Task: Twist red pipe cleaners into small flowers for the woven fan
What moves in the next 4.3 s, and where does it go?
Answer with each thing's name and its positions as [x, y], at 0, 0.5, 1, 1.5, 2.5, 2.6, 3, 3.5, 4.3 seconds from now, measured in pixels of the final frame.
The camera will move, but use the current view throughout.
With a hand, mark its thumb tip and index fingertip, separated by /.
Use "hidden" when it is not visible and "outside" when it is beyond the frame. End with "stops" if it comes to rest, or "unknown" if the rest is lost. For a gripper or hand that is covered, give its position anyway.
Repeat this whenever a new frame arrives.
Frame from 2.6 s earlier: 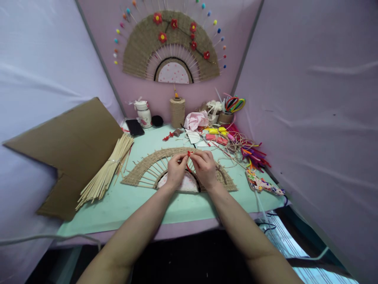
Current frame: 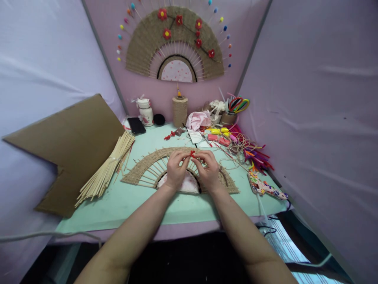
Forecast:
red pipe cleaner flower: [193, 154] [193, 155] [196, 161] [196, 170] [195, 163] [195, 163] [196, 167] [196, 168] [193, 159]
left hand: [190, 157]/[191, 155] [190, 157]/[192, 157] [192, 160]/[194, 161] [195, 170]/[195, 172] [193, 161]/[194, 162] [192, 160]/[194, 162] [193, 164]/[194, 166] [193, 167]/[195, 168] [191, 158]/[192, 158]
right hand: [194, 159]/[194, 157] [198, 156]/[195, 156] [197, 158]/[195, 157] [197, 168]/[194, 168] [198, 158]/[196, 159] [197, 160]/[196, 160] [197, 163]/[197, 165] [197, 165]/[197, 169] [199, 157]/[196, 159]

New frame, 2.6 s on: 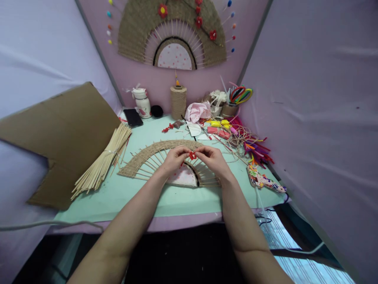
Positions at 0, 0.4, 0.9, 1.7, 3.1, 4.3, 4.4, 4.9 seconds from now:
red pipe cleaner flower: [193, 156] [193, 160] [193, 161] [191, 152] [190, 151] [190, 151] [188, 149] [187, 149]
right hand: [195, 153]/[194, 153] [195, 156]/[195, 158] [194, 159]/[194, 162] [197, 150]/[194, 152] [196, 152]/[191, 152] [193, 153]/[189, 153] stops

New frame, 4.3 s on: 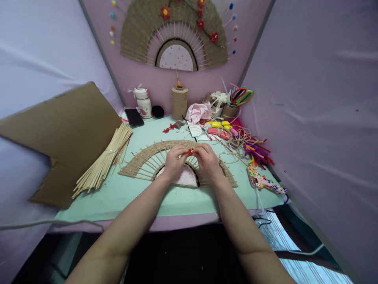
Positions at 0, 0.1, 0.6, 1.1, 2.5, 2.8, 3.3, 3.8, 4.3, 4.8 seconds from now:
right hand: [194, 153]/[190, 153] [195, 153]/[191, 150] [191, 154]/[189, 152] [192, 152]/[190, 153] [195, 149]/[191, 144] [197, 148]/[194, 146] [193, 151]/[190, 151] stops

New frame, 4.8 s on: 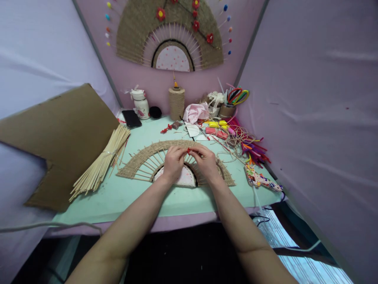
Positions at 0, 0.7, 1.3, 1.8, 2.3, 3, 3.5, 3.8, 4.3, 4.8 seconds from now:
red pipe cleaner flower: [188, 151] [187, 147] [190, 152] [191, 155] [191, 155] [193, 157] [192, 158] [189, 149] stops
left hand: [186, 152]/[189, 151] [184, 148]/[188, 147] [187, 152]/[190, 151] [186, 154]/[192, 154] [186, 154]/[191, 154] [192, 156]/[193, 158] [191, 158]/[192, 160] [187, 150]/[189, 151] [189, 152]/[190, 155] [188, 149]/[189, 150]

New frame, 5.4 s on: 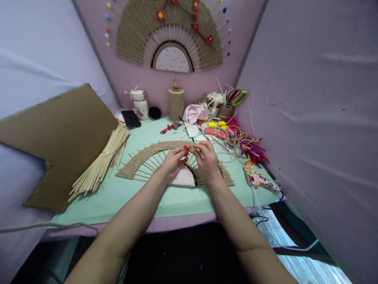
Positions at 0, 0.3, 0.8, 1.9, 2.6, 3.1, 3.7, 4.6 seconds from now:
red pipe cleaner flower: [187, 148] [188, 149] [189, 150] [189, 159] [189, 158] [188, 152] [187, 148] [190, 153]
left hand: [188, 149]/[188, 150] [189, 150]/[189, 150] [189, 150]/[189, 150] [192, 159]/[190, 159] [192, 157]/[191, 158] [188, 152]/[189, 151] [186, 148]/[186, 146] [191, 153]/[190, 151]
right hand: [194, 150]/[192, 146] [194, 150]/[191, 148] [197, 146]/[196, 145] [193, 156]/[191, 155] [192, 155]/[191, 155] [195, 149]/[191, 145] [190, 150]/[190, 144] [193, 149]/[192, 149]

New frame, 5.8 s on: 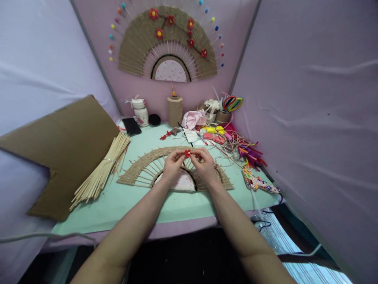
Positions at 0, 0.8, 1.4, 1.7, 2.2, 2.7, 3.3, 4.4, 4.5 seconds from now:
right hand: [191, 155]/[190, 154] [189, 157]/[188, 156] [190, 157]/[191, 159] [191, 158]/[192, 160] [192, 156]/[192, 157] [190, 157]/[188, 153] [189, 157]/[187, 154] [188, 157]/[189, 162] [187, 158]/[188, 162]

